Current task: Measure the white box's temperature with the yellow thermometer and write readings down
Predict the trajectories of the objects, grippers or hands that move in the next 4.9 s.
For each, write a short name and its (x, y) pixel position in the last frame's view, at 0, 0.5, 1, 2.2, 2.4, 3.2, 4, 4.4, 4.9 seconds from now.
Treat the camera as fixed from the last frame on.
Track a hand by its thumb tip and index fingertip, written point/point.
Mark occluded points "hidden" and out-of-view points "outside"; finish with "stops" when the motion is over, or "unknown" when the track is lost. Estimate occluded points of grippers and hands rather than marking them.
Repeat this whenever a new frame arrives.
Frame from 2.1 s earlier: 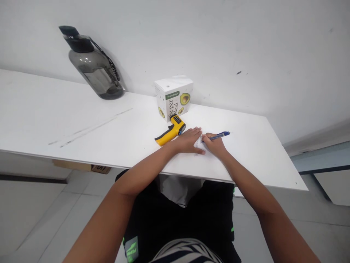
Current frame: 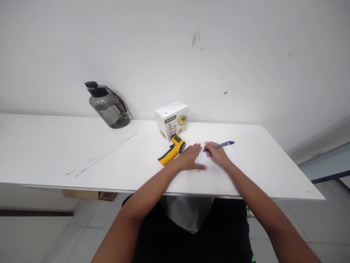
blue pen: (220, 145) (218, 145) (216, 146) (214, 148) (216, 148) (223, 146) (217, 149) (212, 144) (211, 144)
right hand: (206, 142)/(205, 150) (206, 142)/(204, 149) (207, 141)/(204, 148) (206, 142)/(204, 147) (208, 140)/(206, 146) (212, 138)/(210, 144) (220, 143)/(218, 136) (219, 142)/(220, 137) (185, 145)/(190, 146)

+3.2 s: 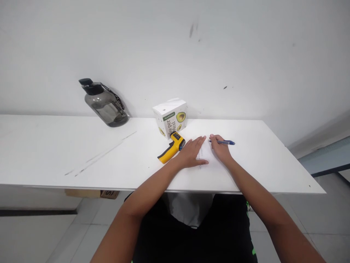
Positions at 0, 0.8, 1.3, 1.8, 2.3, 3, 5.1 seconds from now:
white box with avocado print: (171, 118) (170, 117) (170, 116) (170, 116) (171, 116) (172, 117) (179, 118)
yellow infrared thermometer: (173, 147) (173, 147) (173, 147) (173, 147) (176, 144) (198, 127) (190, 140)
blue pen: (223, 142) (217, 145) (212, 141) (206, 139) stops
right hand: (211, 135)/(210, 141) (220, 140)/(218, 132) (219, 138)/(220, 133) (185, 142)/(190, 143) (179, 142)/(183, 138) (200, 133)/(215, 122) (181, 142)/(183, 140)

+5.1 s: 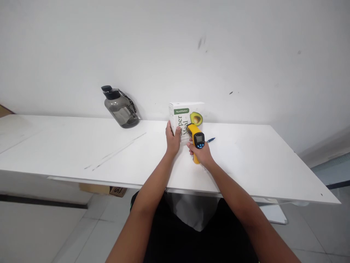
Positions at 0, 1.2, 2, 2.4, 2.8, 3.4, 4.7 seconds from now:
white box with avocado print: (186, 121) (187, 119) (181, 120) (176, 119) (177, 119) (176, 118) (168, 118)
yellow infrared thermometer: (196, 141) (197, 140) (201, 137) (202, 138) (202, 138) (201, 138) (190, 144)
left hand: (178, 127)/(169, 120) (180, 129)/(169, 119) (177, 127)/(164, 121) (170, 126)/(160, 123) (172, 126)/(161, 122) (173, 126)/(161, 122) (173, 128)/(155, 125)
right hand: (187, 143)/(190, 141) (188, 143)/(194, 139) (193, 140)/(202, 136) (194, 139)/(202, 137) (194, 139)/(202, 137) (193, 140)/(202, 137) (185, 146)/(196, 134)

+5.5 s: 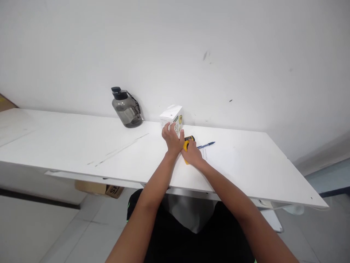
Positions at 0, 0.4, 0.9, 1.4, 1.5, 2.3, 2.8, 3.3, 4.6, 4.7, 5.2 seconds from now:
yellow infrared thermometer: (188, 145) (188, 148) (188, 153) (187, 142) (184, 140) stops
blue pen: (206, 145) (202, 146) (214, 141) (222, 152) (222, 157) (220, 152) stops
left hand: (182, 131)/(175, 123) (189, 134)/(187, 128) (198, 143)/(197, 140) (193, 137)/(192, 140) (202, 146)/(200, 145) (212, 166)/(207, 148) stops
right hand: (181, 148)/(187, 139) (209, 141)/(205, 134) (220, 143)/(220, 138) (217, 147)/(217, 144) (214, 150)/(216, 147) (207, 152)/(210, 158) stops

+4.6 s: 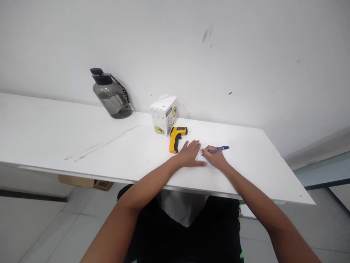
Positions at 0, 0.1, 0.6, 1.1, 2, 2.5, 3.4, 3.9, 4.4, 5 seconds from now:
white box with avocado print: (164, 115) (164, 115) (164, 115) (164, 115) (164, 115) (164, 112) (167, 114) (165, 113) (168, 115) (177, 118)
yellow infrared thermometer: (176, 137) (176, 137) (176, 137) (176, 137) (176, 137) (176, 137) (182, 136) (184, 137) (197, 130) (194, 134)
blue pen: (217, 150) (217, 150) (217, 150) (217, 150) (217, 150) (208, 145) (212, 140) stops
left hand: (207, 164)/(202, 145) (206, 163)/(202, 145) (206, 164)/(202, 145) (207, 164)/(202, 145) (207, 164)/(204, 147) (175, 125)/(160, 115) (171, 125)/(159, 124) (170, 125)/(158, 123) (171, 123)/(161, 123) (177, 125)/(171, 123)
right hand: (203, 149)/(204, 155) (203, 150)/(204, 155) (203, 149)/(205, 155) (203, 150)/(205, 156) (213, 144)/(212, 142) (217, 144)/(219, 134) (182, 144)/(185, 135) (185, 143)/(189, 139) (191, 136)/(193, 136) (185, 137)/(187, 138)

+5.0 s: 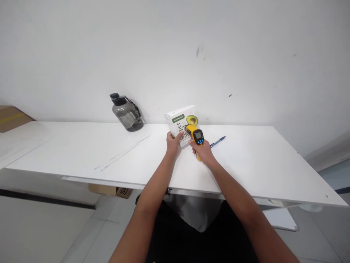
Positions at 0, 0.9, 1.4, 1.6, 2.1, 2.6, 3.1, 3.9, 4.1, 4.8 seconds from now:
white box with avocado print: (182, 125) (184, 126) (182, 125) (181, 125) (182, 125) (181, 125) (181, 124) (170, 122) (166, 122) (170, 123)
yellow infrared thermometer: (196, 137) (197, 139) (197, 136) (197, 135) (197, 135) (196, 136) (195, 136) (188, 145) (185, 147) (176, 146)

